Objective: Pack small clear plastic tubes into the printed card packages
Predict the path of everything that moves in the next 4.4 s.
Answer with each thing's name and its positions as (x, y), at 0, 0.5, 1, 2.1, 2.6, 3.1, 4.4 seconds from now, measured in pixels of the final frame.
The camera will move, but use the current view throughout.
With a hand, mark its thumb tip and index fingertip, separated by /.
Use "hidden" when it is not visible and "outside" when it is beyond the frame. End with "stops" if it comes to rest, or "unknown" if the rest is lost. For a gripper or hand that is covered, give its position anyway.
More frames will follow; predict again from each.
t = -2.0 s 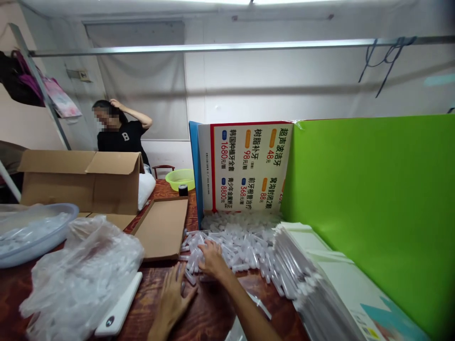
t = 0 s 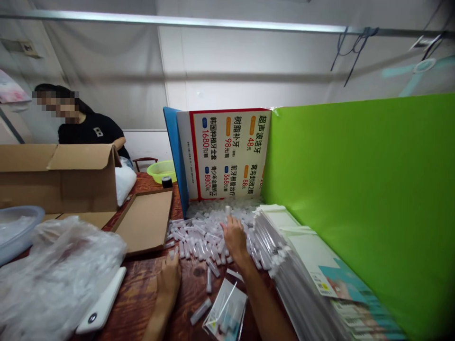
printed card package in clear sleeve: (226, 311) (226, 311) (227, 313) (229, 332) outside hidden hidden
left hand: (174, 264)/(178, 254) (174, 269)/(178, 262) (176, 266)/(180, 264) outside/(212, 327) outside (169, 319)/(167, 308) (191, 256)/(196, 245)
right hand: (217, 235)/(213, 231) (195, 299)/(192, 298) (228, 262)/(225, 264) (245, 300)/(248, 308) outside unknown

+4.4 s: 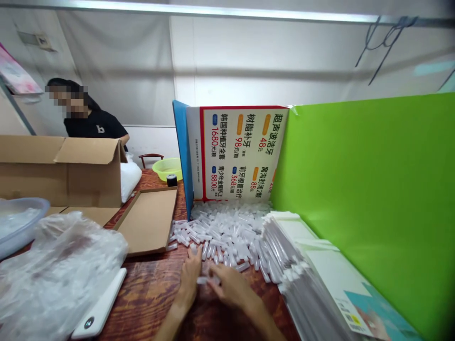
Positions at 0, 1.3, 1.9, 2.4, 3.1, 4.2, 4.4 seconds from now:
left hand: (194, 257)/(199, 245) (166, 254)/(174, 242) (148, 253)/(159, 241) (178, 273)/(177, 252) (201, 266)/(203, 251) (191, 264)/(202, 252) (194, 264)/(202, 251)
right hand: (213, 271)/(211, 268) (182, 247)/(178, 238) (163, 235)/(166, 224) (179, 248)/(174, 240) (210, 276)/(206, 265) (237, 230)/(233, 223) (223, 269)/(223, 259)

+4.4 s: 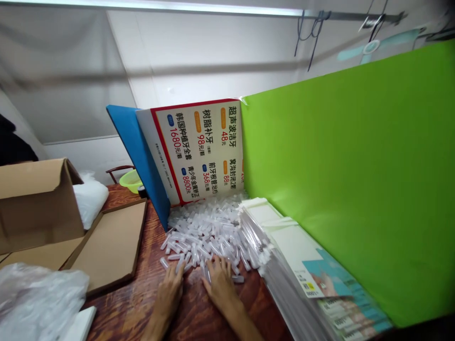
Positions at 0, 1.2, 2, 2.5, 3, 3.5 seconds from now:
left hand: (175, 279)/(184, 262) (196, 268)/(183, 247) (177, 267)/(186, 253) (174, 259)/(178, 250) (167, 230)/(168, 226) (170, 250)/(170, 241)
right hand: (205, 276)/(204, 264) (186, 212)/(187, 203) (203, 260)/(200, 258) (205, 258)/(203, 256) (231, 285)/(227, 269) unknown

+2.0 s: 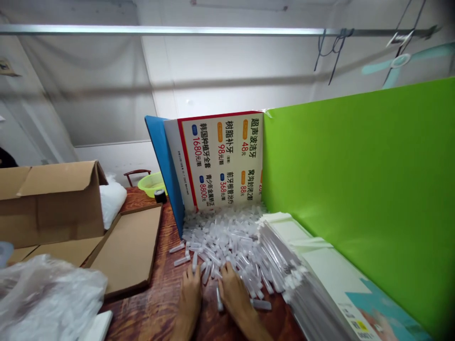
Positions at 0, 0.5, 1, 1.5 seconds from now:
left hand: (193, 280)/(201, 265) (191, 270)/(195, 261) (185, 238)/(185, 234) (185, 260)/(185, 250)
right hand: (222, 276)/(218, 272) (225, 274)/(222, 270) (254, 309)/(248, 288) unknown

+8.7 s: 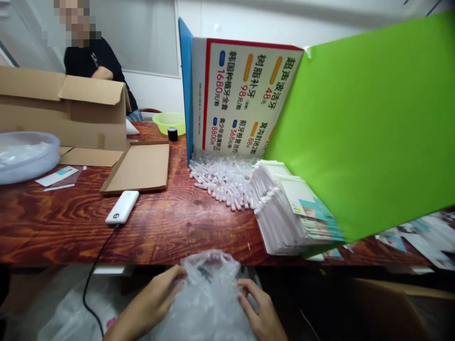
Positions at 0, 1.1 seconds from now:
translucent plastic bag: (206, 301) (215, 306)
right hand: (239, 292)/(234, 292) (248, 295)/(246, 278)

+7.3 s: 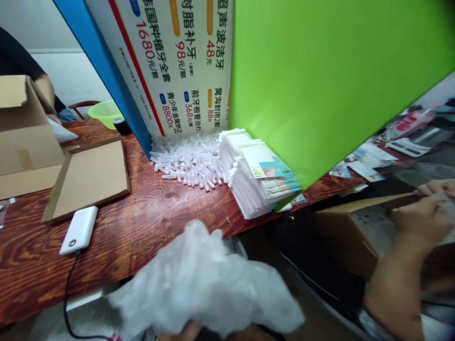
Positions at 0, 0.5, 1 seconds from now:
translucent plastic bag: hidden (211, 220) (255, 194)

